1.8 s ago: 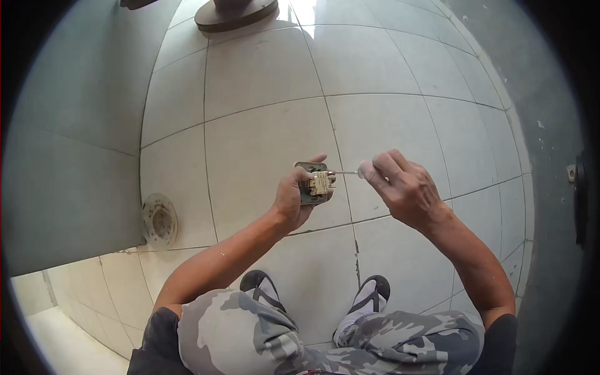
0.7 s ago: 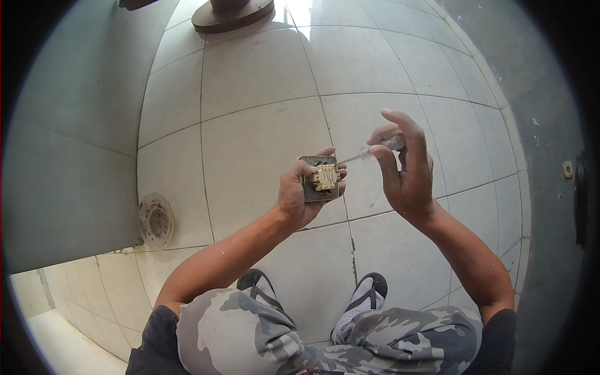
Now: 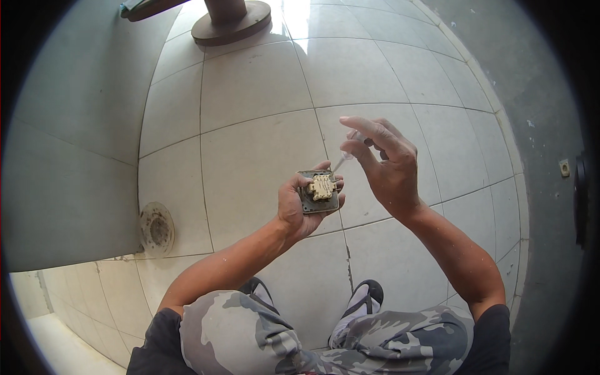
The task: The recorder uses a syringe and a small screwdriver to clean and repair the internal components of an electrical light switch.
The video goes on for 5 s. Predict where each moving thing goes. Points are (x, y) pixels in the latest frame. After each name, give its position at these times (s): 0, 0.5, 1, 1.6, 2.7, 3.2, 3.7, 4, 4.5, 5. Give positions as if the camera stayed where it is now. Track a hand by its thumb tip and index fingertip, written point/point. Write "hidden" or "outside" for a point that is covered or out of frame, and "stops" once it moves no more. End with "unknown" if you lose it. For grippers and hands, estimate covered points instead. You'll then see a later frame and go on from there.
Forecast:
clear-handled screwdriver: (349, 151) (348, 149) (349, 150) (352, 151) (348, 148) (345, 150) (365, 149) (349, 182) (350, 175) (352, 166)
switch mechanism with metal frame: (320, 189) (318, 190) (317, 191) (318, 190) (319, 192) (318, 193) (319, 194) (321, 197) (316, 197) (318, 202)
left hand: (309, 181)/(327, 164) (306, 181)/(325, 166) (305, 182)/(324, 168) (306, 182)/(326, 168) (307, 184)/(325, 170) (306, 185)/(325, 171) (309, 186)/(327, 173) (314, 187)/(330, 174) (305, 188)/(326, 176) (306, 188)/(333, 183)
right hand: (356, 141)/(345, 116) (356, 141)/(349, 115) (356, 141)/(351, 115) (358, 141)/(355, 102) (353, 142)/(349, 112) (354, 143)/(348, 115) (349, 148)/(348, 146) (333, 182)/(334, 185) (351, 185)/(352, 184) (360, 185)/(360, 179)

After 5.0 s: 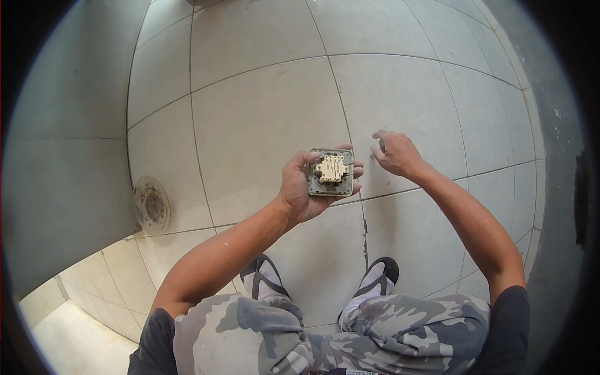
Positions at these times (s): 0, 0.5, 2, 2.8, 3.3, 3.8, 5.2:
clear-handled screwdriver: (378, 133) (382, 122) (375, 147) (378, 158) (362, 167) (360, 147) (359, 130)
switch mechanism with metal frame: (331, 171) (328, 159) (330, 167) (328, 170) (326, 174) (329, 167) (330, 163)
left hand: (317, 154)/(350, 147) (307, 146)/(333, 140) (310, 147)/(333, 149) (311, 148)/(333, 151) (312, 155)/(332, 157) (301, 143)/(336, 149) (300, 145)/(338, 145)
right hand: (377, 148)/(378, 141) (397, 102)/(389, 94) (371, 130)/(384, 140) (376, 154)/(388, 162) (369, 170)/(372, 161) (358, 147)/(357, 126) (362, 126)/(361, 82)

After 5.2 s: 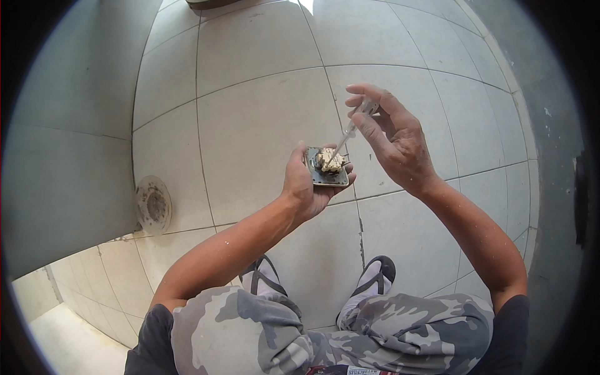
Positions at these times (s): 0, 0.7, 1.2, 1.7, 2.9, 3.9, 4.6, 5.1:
left hand: (301, 145)/(336, 146) (300, 146)/(334, 147) (299, 146)/(335, 148) (299, 147)/(333, 149) (298, 147)/(332, 149) (297, 141)/(328, 144) stops
right hand: (357, 121)/(355, 82) (351, 124)/(345, 85) (355, 125)/(347, 81) (356, 123)/(345, 84) (354, 126)/(345, 90) (363, 124)/(356, 84) (367, 115)/(368, 84) (366, 118)/(365, 86)

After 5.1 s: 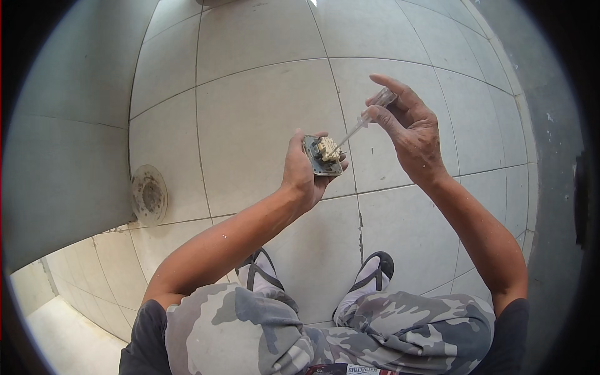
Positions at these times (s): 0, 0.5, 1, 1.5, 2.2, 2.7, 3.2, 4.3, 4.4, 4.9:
clear-handled screwdriver: (365, 119) (365, 119) (361, 154) (363, 150) (375, 146) (360, 161) (369, 167) (381, 159) (379, 160) (371, 168)
switch mechanism with metal frame: (325, 152) (325, 153) (327, 155) (328, 158) (325, 160) (330, 163) (340, 164) (351, 152) (345, 155) (343, 167)
square beige switch faceplate: (322, 157) (321, 158) (323, 160) (322, 162) (321, 164) (324, 167) (332, 168) (340, 152) (335, 155) (331, 166)
left hand: (296, 132)/(328, 135) (296, 134)/(328, 137) (301, 133)/(331, 138) (303, 135)/(329, 143) (300, 138)/(333, 144) (310, 140)/(338, 150) (319, 137)/(345, 151) (356, 167)/(333, 134) (355, 170)/(332, 133) (351, 197)/(337, 138)
right hand: (373, 111)/(373, 78) (381, 109)/(374, 73) (344, 155)/(348, 155) (351, 152)/(350, 150) (358, 148)/(355, 140) (342, 170)/(335, 150) (351, 171)/(340, 148) (359, 155)/(353, 146) (354, 160)/(354, 148) (344, 182)/(345, 153)

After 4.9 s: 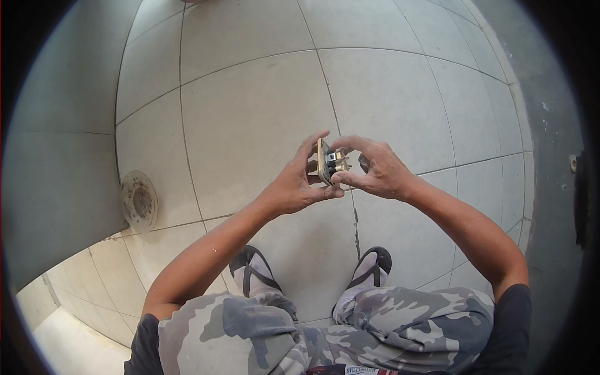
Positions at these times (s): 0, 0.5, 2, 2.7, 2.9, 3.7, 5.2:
clear-handled screwdriver: (365, 162) (362, 173) (374, 185) (377, 182) (375, 184) (381, 181) (389, 185)
switch mechanism with metal frame: (335, 162) (337, 173) (351, 181) (353, 179) (352, 182) (356, 178) (331, 177)
square beige switch faceplate: (322, 162) (324, 172) (334, 179) (333, 178) (333, 181) (335, 180) (324, 185)
left hand: (345, 194)/(328, 133) (338, 204)/(330, 148) (341, 214)/(343, 152) (348, 208)/(336, 153) (341, 219)/(344, 154) (356, 211)/(338, 153) (309, 161)/(347, 177)
right hand: (336, 178)/(336, 148) (339, 188)/(336, 159) (353, 200)/(351, 165) (353, 199)/(354, 162) (352, 201)/(353, 167) (360, 197)/(360, 161) (337, 166)/(348, 169)

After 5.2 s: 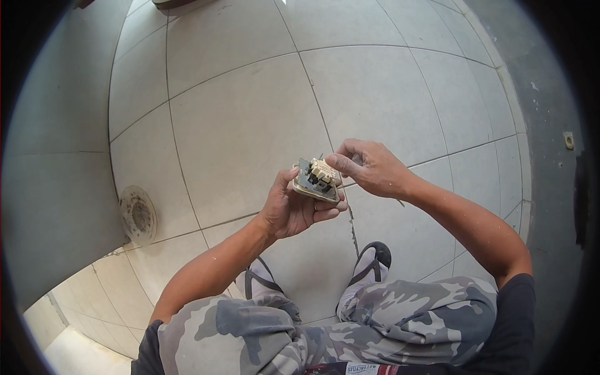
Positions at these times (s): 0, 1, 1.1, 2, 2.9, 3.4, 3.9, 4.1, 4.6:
clear-handled screwdriver: (380, 180) (357, 205) (356, 207) (379, 176) (388, 176) (381, 186) (377, 189) (375, 188) (367, 190)
switch mechanism with metal frame: (321, 177) (333, 207) (331, 208) (351, 179) (348, 178) (345, 189) (342, 191) stops
square beige switch faceplate: (313, 186) (319, 217) (317, 218) (268, 164) (258, 167) stops
left hand: (298, 163)/(338, 176) (311, 175)/(354, 209) (309, 175)/(349, 213) (277, 180)/(257, 147) (328, 181)/(317, 154) (344, 199)/(339, 179) (339, 197)/(332, 179) (335, 194)/(332, 172) (327, 192)/(330, 184)
right hand: (325, 165)/(337, 167) (348, 222)/(322, 193) (351, 217)/(331, 189) (359, 194)/(352, 163) (362, 193)/(357, 159) (359, 199)/(348, 170) (356, 198)/(347, 171) (357, 200)/(348, 175) (342, 203)/(340, 175)

